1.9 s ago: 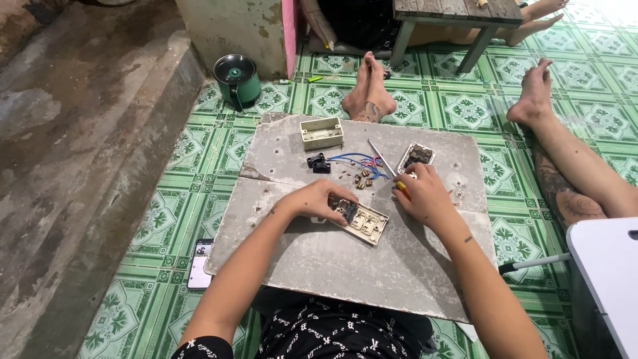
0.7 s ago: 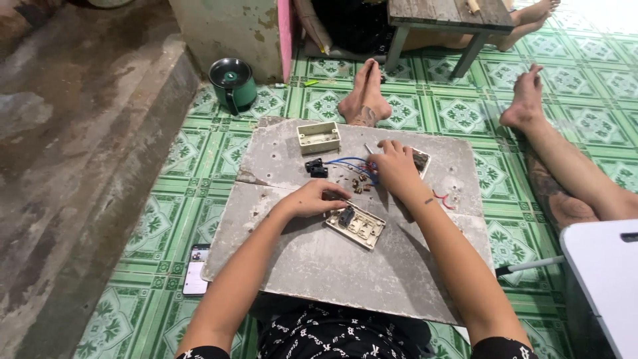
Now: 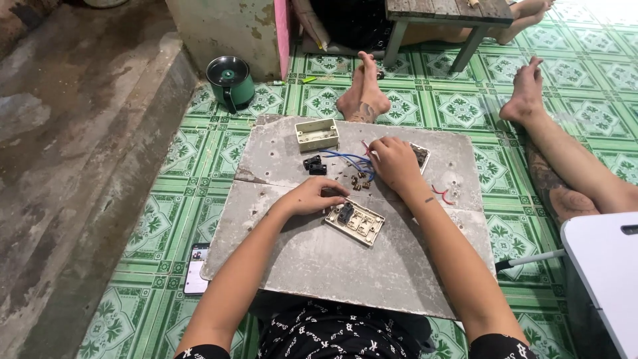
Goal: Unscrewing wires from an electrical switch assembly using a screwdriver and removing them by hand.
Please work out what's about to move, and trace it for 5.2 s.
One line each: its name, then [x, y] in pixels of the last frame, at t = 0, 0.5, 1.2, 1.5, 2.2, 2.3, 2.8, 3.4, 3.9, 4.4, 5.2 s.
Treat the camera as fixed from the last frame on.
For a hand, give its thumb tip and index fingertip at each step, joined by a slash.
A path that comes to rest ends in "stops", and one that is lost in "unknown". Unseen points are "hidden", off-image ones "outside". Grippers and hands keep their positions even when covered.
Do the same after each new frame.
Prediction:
short red wire: [367, 150] [369, 191] [358, 195] [358, 195] [357, 194] [357, 194] [356, 189] [356, 188] [357, 187] [364, 190] [359, 202]
left hand: [344, 198]/[349, 194] [351, 187]/[358, 168] [354, 187]/[355, 186] [352, 185]/[355, 183] [350, 178]/[355, 170] [346, 177]/[352, 169] [349, 183]/[354, 181] [347, 182]/[353, 178] [349, 184]/[352, 180] [343, 209]/[352, 176] [344, 228]/[350, 202]
right hand: [372, 156]/[372, 149] [367, 198]/[367, 193] [362, 203]/[360, 197] [363, 201]/[360, 196] [361, 205]/[355, 194] [361, 203]/[355, 193] [363, 197]/[359, 190] [356, 198]/[356, 188] [357, 198]/[359, 191] [364, 197]/[362, 187] [361, 207]/[357, 200]

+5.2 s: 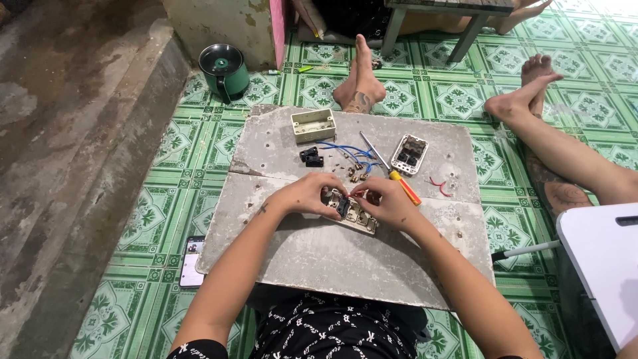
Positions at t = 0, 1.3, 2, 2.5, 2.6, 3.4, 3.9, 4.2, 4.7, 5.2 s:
short red wire: [355, 194] [353, 188] [359, 182] [359, 180] [360, 179] [357, 181] [360, 189] [356, 194] [354, 195] [350, 195]
left hand: [340, 221]/[346, 194] [347, 205]/[352, 191] [345, 184]/[350, 185] [349, 182]/[351, 181] [349, 185]/[353, 179] [348, 183]/[352, 183] [347, 226]/[349, 195] [348, 222]/[353, 191] stops
right hand: [357, 200]/[353, 193] [361, 190]/[356, 185] [359, 186]/[354, 181] [362, 186]/[359, 181] [361, 183]/[359, 177] [361, 184]/[358, 180] [361, 193]/[359, 187] [358, 198]/[356, 192] [356, 199]/[353, 193] [353, 199]/[349, 194]

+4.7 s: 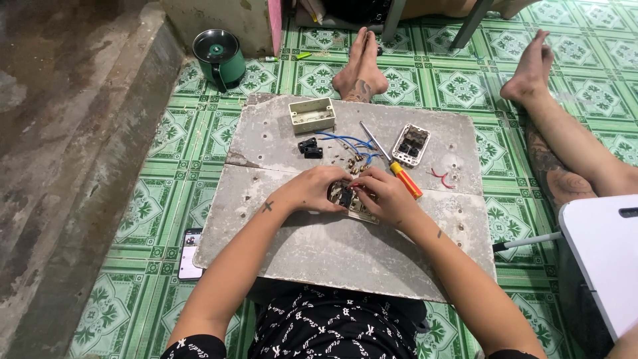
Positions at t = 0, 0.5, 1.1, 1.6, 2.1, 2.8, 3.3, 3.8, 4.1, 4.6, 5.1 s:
cream switch plate with black module: [354, 201] [354, 202] [354, 203] [354, 203] [353, 202] [353, 210] [345, 209] [344, 208] [342, 210] [343, 211] [346, 217]
short red wire: [354, 186] [350, 186] [348, 184] [349, 182] [350, 181] [349, 186] [342, 183] [342, 182] [343, 184] [343, 184] [349, 192]
left hand: [347, 212]/[353, 181] [346, 211]/[351, 183] [353, 196]/[352, 184] [347, 188]/[353, 188] [347, 189]/[352, 186] [347, 195]/[354, 189] [343, 195]/[346, 187] [341, 192]/[344, 183] [343, 192]/[348, 186] [341, 191]/[344, 188] [343, 198]/[348, 196]
right hand: [356, 190]/[353, 184] [353, 190]/[349, 185] [353, 186]/[349, 180] [366, 177]/[358, 174] [377, 177]/[374, 171] [371, 172]/[371, 166] [362, 164]/[363, 160] [360, 164]/[361, 158] [349, 164]/[348, 159] [346, 163]/[344, 157] [339, 159]/[340, 156]

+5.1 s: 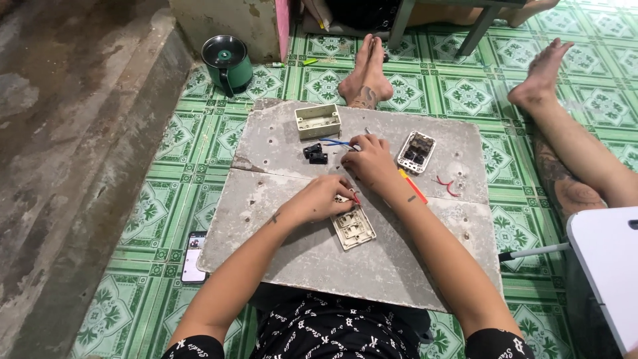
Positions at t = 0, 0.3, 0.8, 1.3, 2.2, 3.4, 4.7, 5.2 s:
cream switch plate with black module: [352, 223] [356, 233] [357, 243] [376, 195] [395, 201] [385, 196] [381, 189] [386, 185]
short red wire: [356, 198] [364, 214] [371, 224] [361, 160] [383, 174] [373, 168] [371, 166] [367, 162]
left hand: [349, 205]/[354, 203] [359, 219]/[363, 219] [364, 228]/[373, 228] [373, 175]/[377, 172] [388, 179]/[389, 173] [380, 173]/[381, 166] [379, 171]/[379, 164] [374, 167]/[374, 161]
right hand: [346, 165]/[347, 162] [350, 160]/[352, 157] [346, 163]/[346, 160] [407, 160]/[410, 152] [400, 185]/[401, 179] [385, 182]/[396, 184] [384, 180]/[395, 183] [416, 158]/[426, 163]

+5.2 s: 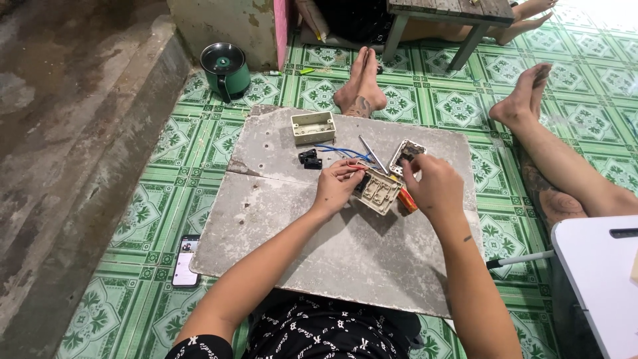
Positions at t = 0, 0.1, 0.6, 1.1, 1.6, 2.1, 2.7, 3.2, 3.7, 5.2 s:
cream switch plate with black module: [376, 190] [375, 191] [377, 205] [375, 222] stops
orange and yellow screwdriver handle: [406, 198] [406, 198] [399, 185] [399, 186] [402, 171] [378, 180] [405, 164] [400, 166] [386, 172] hidden
metal screwdriver shaft: [373, 155] [373, 155] [374, 154] [375, 154] [373, 150] [332, 156] [356, 159] [360, 164] [358, 172] [366, 167]
short red wire: [358, 168] [358, 168] [366, 177] [377, 196] [381, 205] [387, 207] [395, 209] [395, 209] [395, 209] [388, 205]
left hand: [365, 173]/[365, 167] [363, 173]/[363, 167] [371, 185]/[373, 178] [378, 205]/[378, 203] [381, 209]/[381, 200] [340, 150]/[352, 150] [346, 162]/[351, 158] [347, 166]/[354, 160] [347, 172]/[356, 165] [368, 212]/[369, 203]
right hand: [404, 165]/[415, 170] [399, 182]/[406, 182] [394, 195]/[398, 185] [394, 196]/[399, 184] [397, 181]/[405, 177] [372, 188]/[370, 175] [398, 168]/[397, 154] [394, 172]/[394, 159] [386, 176]/[382, 167] [392, 210]/[390, 208]

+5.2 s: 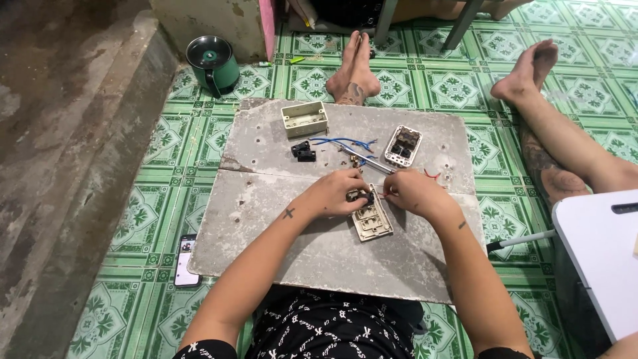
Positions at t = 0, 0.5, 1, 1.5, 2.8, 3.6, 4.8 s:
short red wire: [386, 193] [376, 187] [374, 183] [371, 164] [375, 178] [377, 174] [378, 187]
left hand: [366, 202]/[366, 193] [372, 185]/[377, 177] [367, 182]/[368, 178] [362, 164]/[362, 162] [361, 187]/[369, 170] [368, 180]/[368, 183] [365, 209]/[365, 190]
right hand: [390, 199]/[388, 196] [378, 190]/[379, 191] [379, 190]/[378, 186] [390, 170]/[372, 165] [374, 181]/[372, 180] [374, 178]/[373, 177] [376, 193]/[377, 191]

